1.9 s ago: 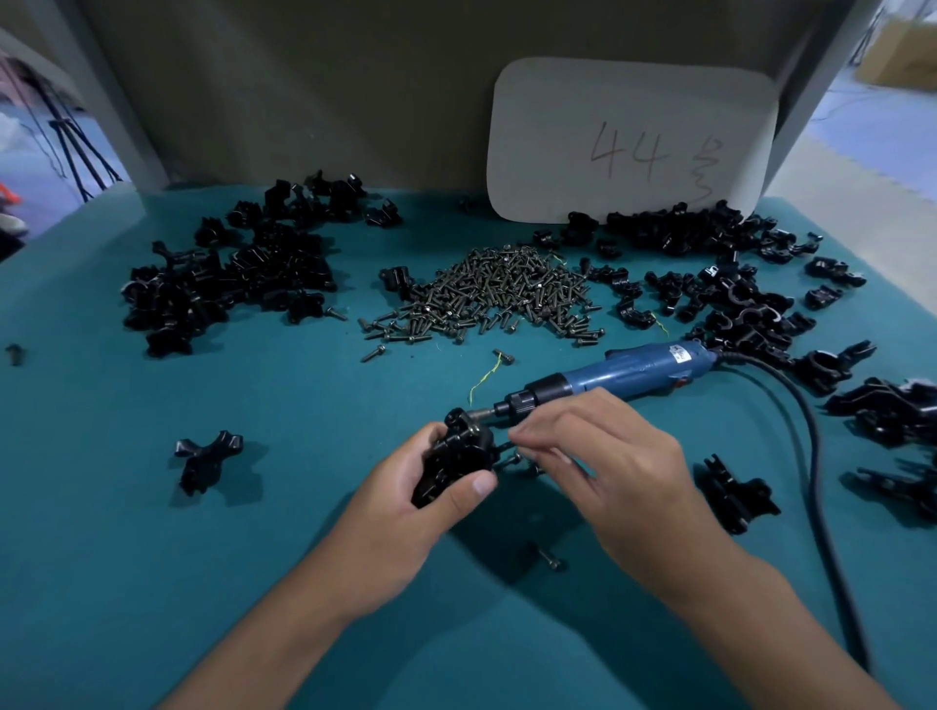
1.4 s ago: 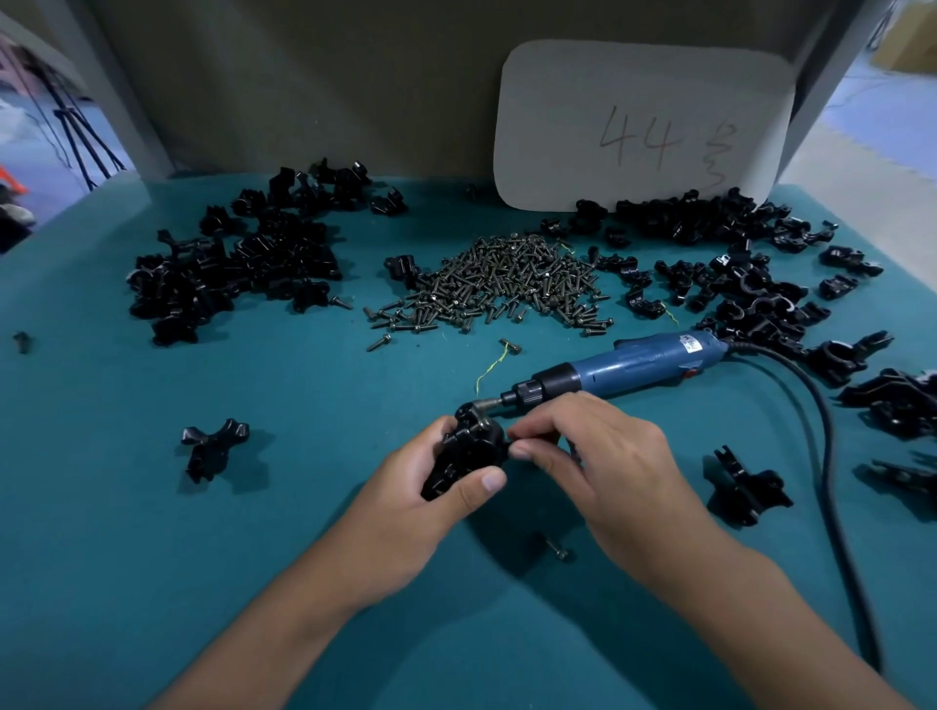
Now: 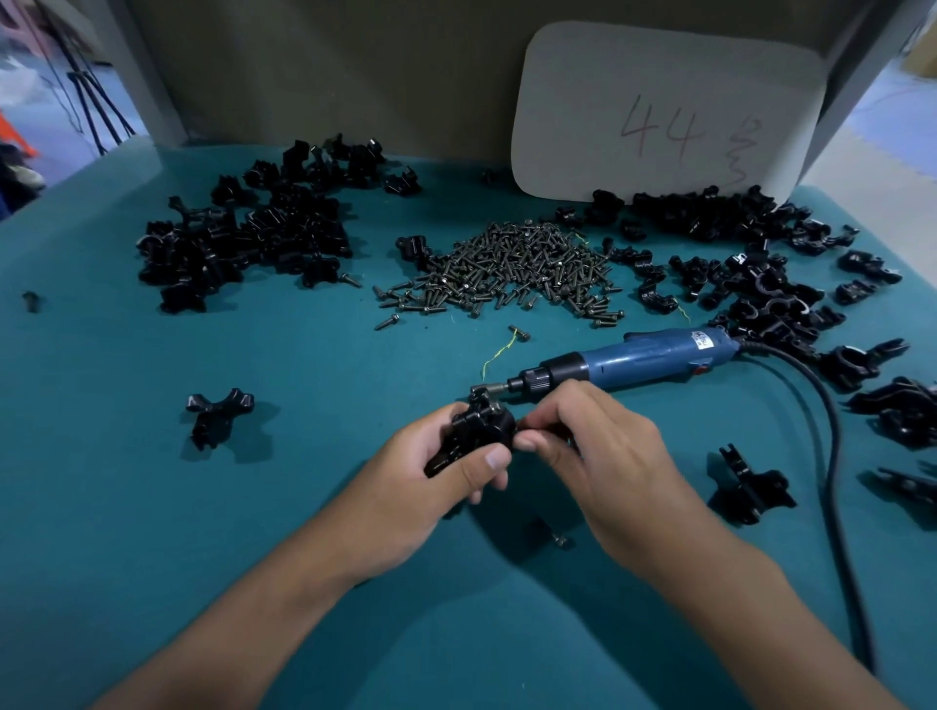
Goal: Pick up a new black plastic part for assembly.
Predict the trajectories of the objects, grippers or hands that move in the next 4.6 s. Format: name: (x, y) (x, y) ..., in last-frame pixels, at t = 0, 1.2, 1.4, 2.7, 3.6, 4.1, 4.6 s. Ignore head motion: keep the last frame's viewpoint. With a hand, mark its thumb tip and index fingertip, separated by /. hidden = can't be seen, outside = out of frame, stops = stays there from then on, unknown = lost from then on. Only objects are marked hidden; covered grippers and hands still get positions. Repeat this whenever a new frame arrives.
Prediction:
black plastic clamp: (474, 432) (478, 435) (451, 399) (474, 412) (482, 444) (485, 438) (473, 428)
dark metal screw: (517, 429) (515, 434) (435, 363) (450, 386) hidden hidden hidden
dark metal screw: hidden hidden hidden (504, 386) (511, 423) (530, 420) (545, 418)
left hand: (503, 450)/(509, 446) (480, 417)/(497, 471) (457, 389)/(477, 438) (484, 432)/(500, 458) (523, 464)/(508, 426) (523, 459)/(517, 425) (507, 446)/(509, 423)
right hand: (522, 426)/(537, 432) (534, 428)/(558, 475) (541, 412)/(540, 439) (511, 427)/(513, 391) (525, 408)/(538, 442) (541, 417)/(528, 423) (560, 411)/(536, 409)

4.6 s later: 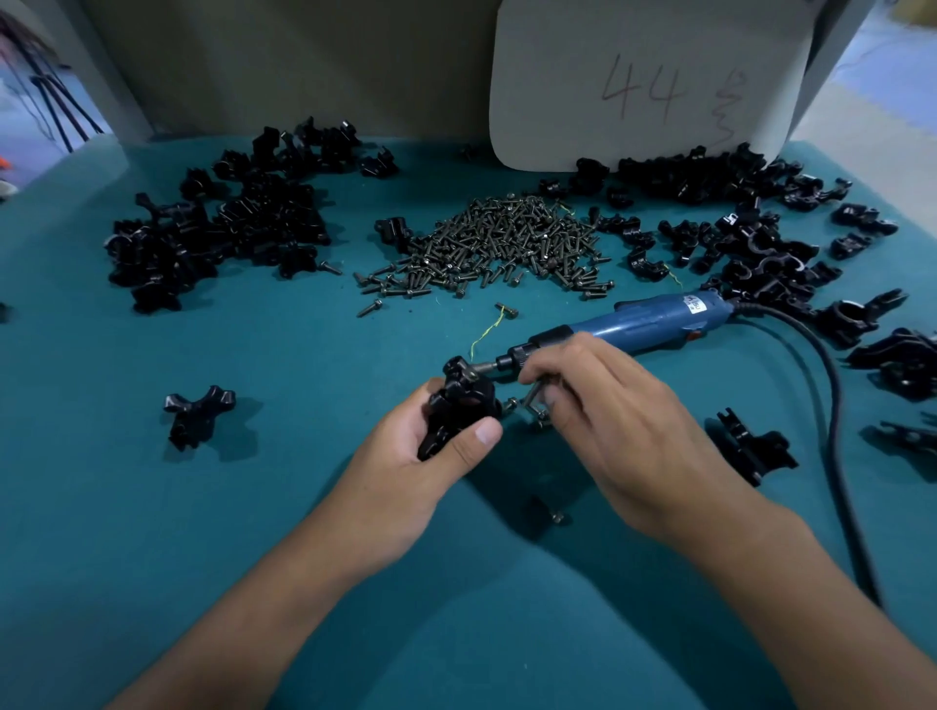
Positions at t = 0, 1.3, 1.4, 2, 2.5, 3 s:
black plastic clamp: (460, 408) (481, 404) (470, 405) (466, 413) stops
left hand: (495, 424)/(498, 401) (470, 401)/(492, 392) (507, 423)/(493, 400) (501, 440)/(488, 396) (503, 438)/(487, 395) (510, 441)/(489, 401)
right hand: (548, 384)/(524, 384) (502, 407)/(499, 401) (504, 404)/(500, 400) (506, 414)/(501, 398) stops

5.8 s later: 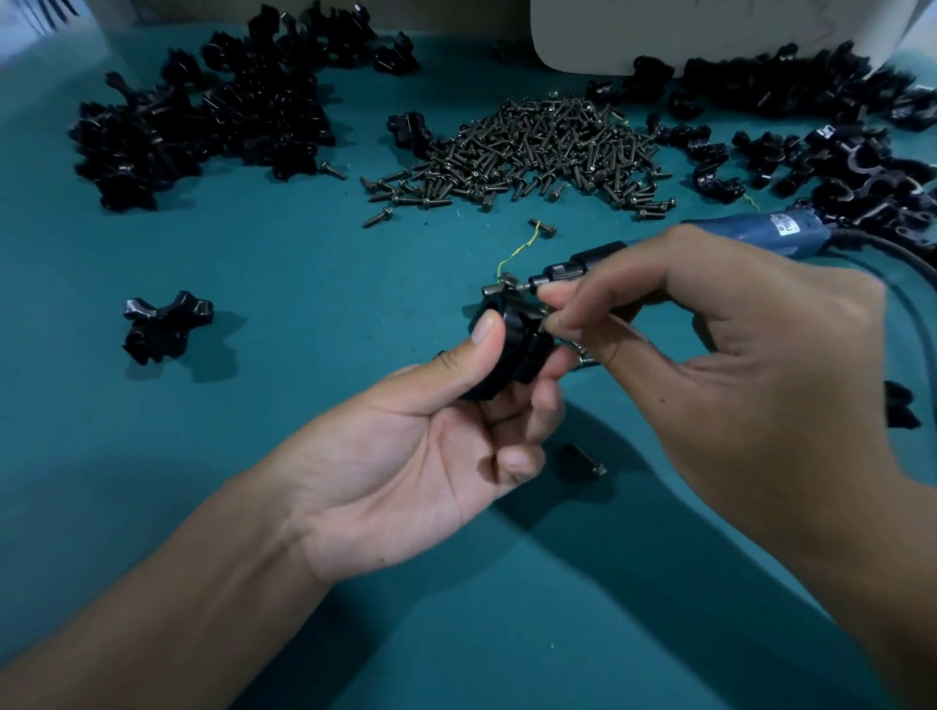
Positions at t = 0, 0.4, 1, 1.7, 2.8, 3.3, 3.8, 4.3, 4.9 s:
black plastic clamp: (509, 345) (498, 327) (492, 316) (492, 324) (495, 336) (489, 333) (484, 334) (483, 325) (481, 326)
dark metal screw: (507, 283) (512, 273) (513, 265) (528, 285) (552, 315) (544, 302) (542, 301) (528, 291) (529, 291)
dark metal screw: hidden (552, 319) (555, 330) (557, 332) hidden hidden (552, 343) stops
left hand: (501, 310)/(559, 350) (519, 338)/(549, 325) (515, 345)/(525, 319) (535, 363)/(521, 337) (541, 378)/(506, 337) (541, 375)/(504, 342) (541, 369)/(505, 335) (533, 366)/(507, 338) (531, 370)/(508, 337)

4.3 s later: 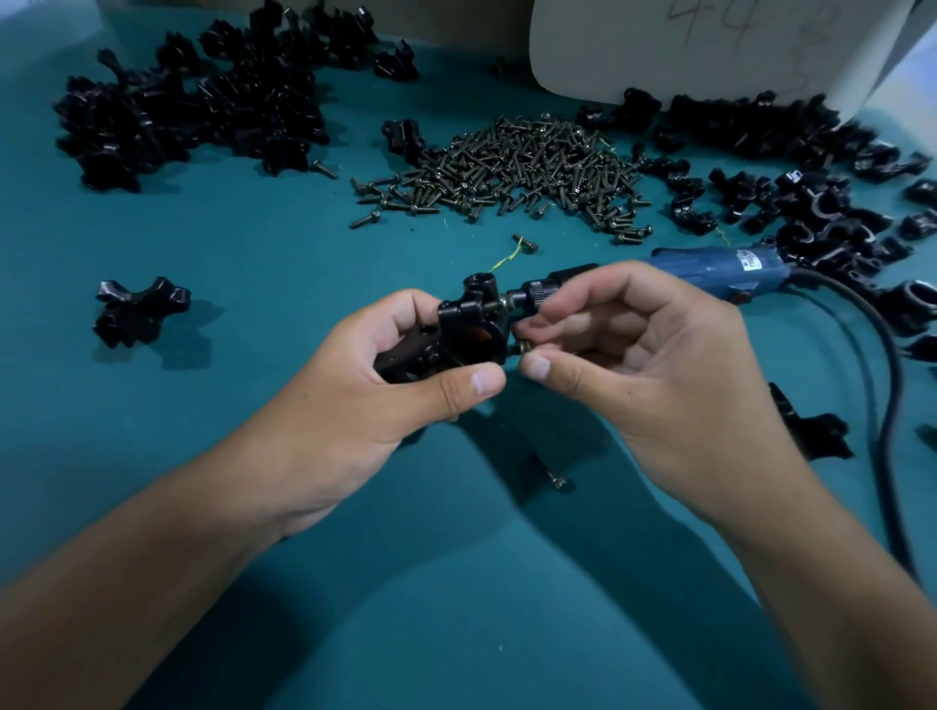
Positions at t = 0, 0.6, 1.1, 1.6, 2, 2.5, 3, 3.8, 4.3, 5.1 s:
black plastic clamp: (457, 334) (455, 335) (456, 330) (453, 335) (453, 335) (463, 332) (470, 342) (474, 352) (441, 296) (473, 333)
dark metal screw: (502, 305) (503, 305) (503, 298) (498, 302) (497, 297) (485, 285) (474, 301) (474, 301) (435, 248) (476, 285)
dark metal screw: (520, 347) (520, 349) (523, 349) (516, 340) (514, 348) (518, 335) (511, 347) (520, 334) (535, 386) (530, 409)
dark metal screw: (553, 474) (553, 474) (553, 474) (553, 474) (553, 474) (553, 474) (553, 474) (553, 474) (553, 474) (541, 322)
left hand: (502, 377)/(480, 348) (499, 381)/(481, 347) (498, 378)/(481, 346) (498, 373)/(476, 351) (506, 380)/(487, 351) (491, 367)/(490, 321) (482, 367)/(500, 350) (494, 360)/(523, 346) (448, 306)/(479, 304) (484, 352)/(514, 321)
right hand: (526, 369)/(543, 317) (517, 371)/(528, 318) (521, 373)/(531, 320) (527, 355)/(521, 337) (518, 361)/(529, 347) (525, 336)/(523, 331) (522, 348)/(522, 331) (522, 337)/(524, 325) (545, 358)/(532, 360) (545, 328)/(569, 283)

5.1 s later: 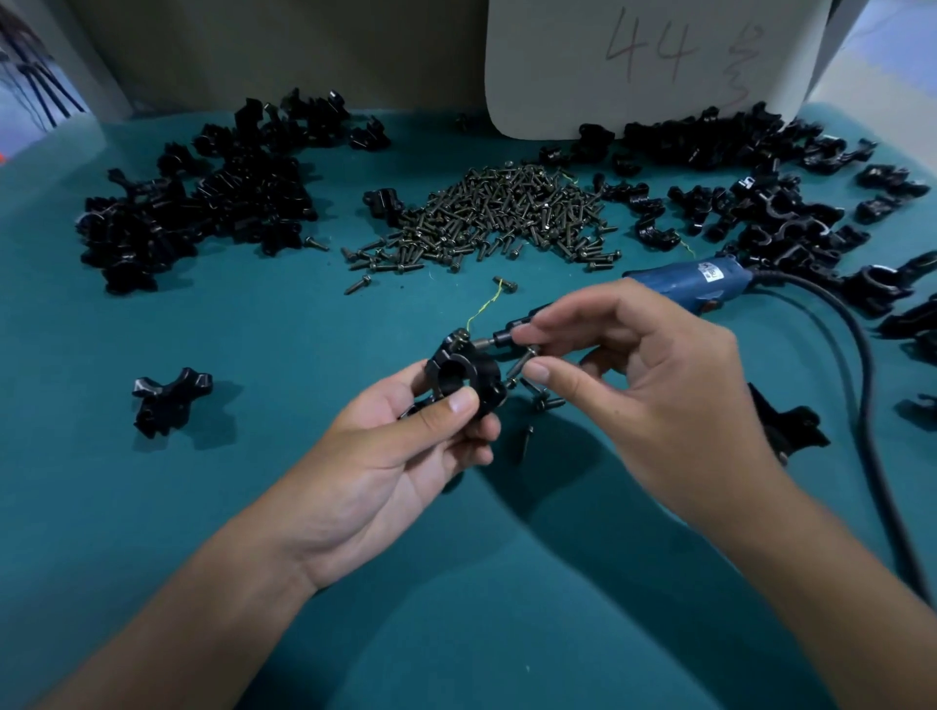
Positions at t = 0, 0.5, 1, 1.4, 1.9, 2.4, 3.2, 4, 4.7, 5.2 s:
black plastic clamp: (463, 381) (463, 377) (466, 385) (466, 384) (476, 380) (476, 410) (478, 423) (476, 426) (490, 411) (479, 400)
dark metal screw: (520, 365) (505, 378) (505, 385) (506, 383) (505, 377) (506, 377) (508, 388) (508, 393) hidden hidden
left hand: (473, 399)/(499, 362) (472, 398)/(498, 360) (477, 401)/(510, 370) (475, 404)/(504, 368) (472, 396)/(503, 382) (466, 372)/(482, 389) (461, 367)/(498, 426) (473, 387)/(521, 419) (504, 435)/(499, 439) (495, 414)/(481, 362)
right hand: (524, 370)/(537, 329) (510, 374)/(524, 337) (506, 377)/(519, 343) (513, 375)/(523, 346) (511, 376)/(516, 367) (518, 366)/(519, 355) (523, 389)/(523, 372) (514, 383)/(516, 346) (533, 353)/(515, 377) (508, 361)/(517, 386)

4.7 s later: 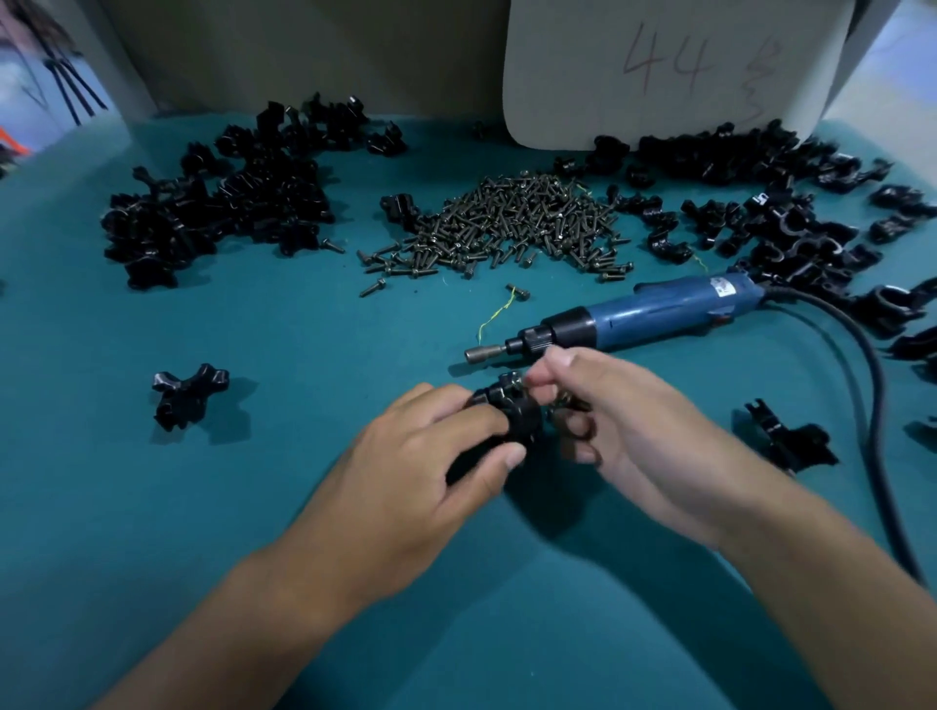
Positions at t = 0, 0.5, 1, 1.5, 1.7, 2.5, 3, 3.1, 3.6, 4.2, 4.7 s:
black plastic clamp: (502, 417) (491, 405) (464, 406) (457, 407) (457, 406) (438, 384) (484, 389) (484, 386) (479, 388) (473, 399) (474, 390)
left hand: (516, 441)/(510, 445) (507, 420)/(494, 368) (521, 435)/(489, 376) (513, 427)/(482, 377) (511, 426)/(482, 377) (492, 410)/(454, 357) (493, 399)/(494, 374) (499, 401)/(500, 369) (488, 389)/(495, 366) (514, 422)/(496, 364) (508, 416)/(485, 369)
right hand: (547, 362)/(528, 384) (522, 369)/(529, 393) (507, 388)/(525, 435) (496, 397)/(515, 408) (501, 399)/(502, 404) (529, 407)/(538, 404) (517, 385)/(500, 353) (513, 383)/(512, 353) (506, 387)/(507, 360) (518, 380)/(514, 351) (554, 355)/(532, 332)

